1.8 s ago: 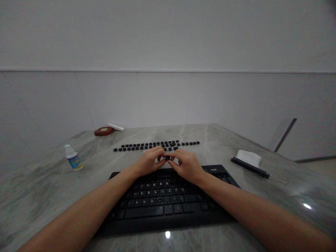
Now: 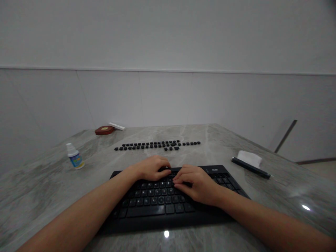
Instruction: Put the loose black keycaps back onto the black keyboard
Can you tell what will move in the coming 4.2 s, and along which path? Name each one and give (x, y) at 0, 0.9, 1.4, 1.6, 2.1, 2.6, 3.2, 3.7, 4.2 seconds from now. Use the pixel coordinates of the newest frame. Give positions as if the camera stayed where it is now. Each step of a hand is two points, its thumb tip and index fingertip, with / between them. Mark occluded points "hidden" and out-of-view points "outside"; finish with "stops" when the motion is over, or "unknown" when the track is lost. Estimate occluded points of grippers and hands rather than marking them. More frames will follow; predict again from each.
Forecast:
black keycap: (166, 149) (166, 149) (166, 149) (166, 149) (166, 149) (166, 149) (176, 164) (179, 169) (181, 168)
left hand: (170, 173)/(171, 174) (172, 184)/(175, 170) (171, 184)/(177, 171) (171, 184)/(178, 171) (162, 143)/(162, 145) (166, 152)/(167, 150) (173, 165)/(180, 157) (175, 172)/(182, 160) (177, 171)/(180, 167)
right hand: (176, 185)/(174, 187) (177, 186)/(181, 193) (179, 188)/(181, 195) (179, 189)/(181, 195) (183, 179)/(188, 187) (191, 159)/(193, 170) (184, 166)/(181, 164) (183, 172)/(181, 168) (184, 171)/(181, 167)

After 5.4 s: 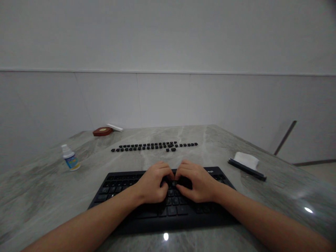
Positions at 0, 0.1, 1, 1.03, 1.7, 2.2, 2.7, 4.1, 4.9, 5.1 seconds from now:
black keycap: (167, 150) (167, 150) (167, 150) (167, 150) (167, 150) (167, 150) (167, 150) (168, 155) (176, 169) (176, 170)
left hand: (163, 185)/(173, 184) (161, 185)/(173, 185) (160, 184)/(173, 185) (160, 184)/(173, 185) (163, 183)/(175, 188) (167, 183)/(174, 193) (161, 181)/(172, 183) (160, 179)/(169, 181) (172, 173)/(173, 176) (172, 173)/(172, 176)
right hand: (180, 186)/(177, 183) (180, 186)/(177, 184) (179, 187)/(177, 184) (179, 188)/(177, 184) (178, 187)/(177, 185) (186, 187)/(179, 193) (185, 175)/(178, 183) (169, 157)/(166, 155) (180, 172)/(175, 163) (180, 173)/(173, 164)

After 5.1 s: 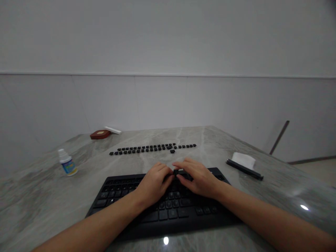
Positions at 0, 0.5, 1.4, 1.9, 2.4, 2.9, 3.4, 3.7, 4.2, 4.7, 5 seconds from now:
black keycap: (176, 172) (179, 184) (179, 186) (179, 187) hidden hidden hidden hidden hidden hidden hidden
wide black keycap: (173, 151) (173, 151) (173, 151) (173, 151) (173, 153) (178, 181) (186, 182) (186, 186) (186, 186) (187, 186) (187, 188)
left hand: (172, 176)/(172, 179) (170, 179)/(174, 181) (171, 187)/(181, 192) (172, 190)/(180, 191) (172, 189)/(180, 190) (177, 185)/(181, 179) (176, 185)/(180, 183) (175, 188)/(182, 191) (176, 187)/(186, 187) (174, 189)/(187, 188) (173, 191)/(185, 189)
right hand: (180, 175)/(173, 166) (185, 189)/(181, 190) (186, 192)/(180, 194) (180, 182)/(185, 189) (174, 155)/(173, 158) (183, 187)/(175, 177) (188, 187)/(183, 180) (188, 190)/(186, 191) (189, 187)/(187, 188) (192, 190)/(190, 193) (189, 186)/(193, 193)

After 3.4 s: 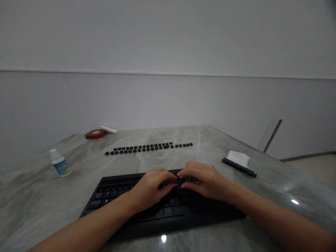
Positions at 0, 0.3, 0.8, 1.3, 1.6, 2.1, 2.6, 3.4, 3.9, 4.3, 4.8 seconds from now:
black keyboard: (160, 201) (160, 201) (160, 201) (160, 201) (160, 201) (164, 200) (161, 203) (155, 206) stops
black keycap: (107, 153) (107, 153) (107, 153) (107, 153) (107, 153) (107, 153) (107, 153) (104, 154) (97, 164) (83, 184) (83, 187)
left hand: (172, 184)/(176, 182) (171, 187)/(177, 190) (172, 186)/(181, 185) (170, 188)/(183, 187) (169, 190)/(181, 187) (109, 178)/(108, 180) (106, 179)/(104, 186) (103, 157)/(108, 153) (101, 166)/(104, 166) (86, 186)/(91, 174) (92, 188)/(95, 173)
right hand: (183, 186)/(179, 179) (184, 188)/(182, 189) (185, 186)/(183, 187) (187, 189)/(185, 192) (185, 185)/(188, 192) (198, 164)/(205, 168) (200, 161)/(206, 165) (196, 161)/(198, 167) (168, 168)/(169, 169) (113, 189)/(110, 176) (110, 203)/(96, 183)

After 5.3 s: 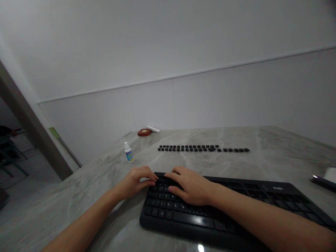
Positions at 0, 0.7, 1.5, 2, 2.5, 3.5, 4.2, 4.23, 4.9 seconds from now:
black keycap: (160, 149) (160, 149) (160, 149) (160, 149) (160, 149) (159, 149) (159, 162) (160, 164) (163, 159)
left hand: (156, 183)/(157, 184) (155, 183)/(155, 185) (154, 183)/(157, 188) (158, 176)/(155, 188) (155, 178)/(155, 189) (154, 153)/(161, 150) (158, 163)/(159, 164) (157, 165)/(158, 167) (148, 163)/(156, 157)

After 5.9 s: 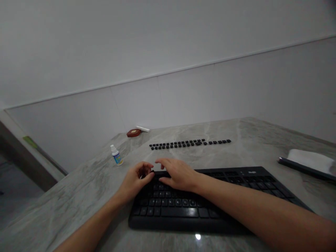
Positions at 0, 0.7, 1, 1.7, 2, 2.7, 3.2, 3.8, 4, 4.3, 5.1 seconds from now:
black keycap: (152, 170) (157, 178) (157, 178) (156, 178) (155, 177) (148, 177) (148, 180) stops
left hand: (153, 171)/(153, 168) (155, 180)/(158, 177) (154, 180)/(158, 176) (153, 180)/(152, 182) (153, 181)/(157, 174) (149, 179)/(148, 180) (147, 183)/(145, 187) (149, 181)/(147, 186) (147, 181)/(147, 187) (147, 181)/(147, 186) (149, 182)/(140, 191)
right hand: (161, 179)/(155, 163) (159, 182)/(161, 179) (158, 183)/(162, 179) (160, 178)/(161, 178) (159, 180)/(159, 177) (161, 174)/(159, 174) (161, 176)/(160, 175) (162, 175)/(162, 176) (161, 176)/(163, 177) (161, 176)/(163, 177) (157, 206)/(153, 188)

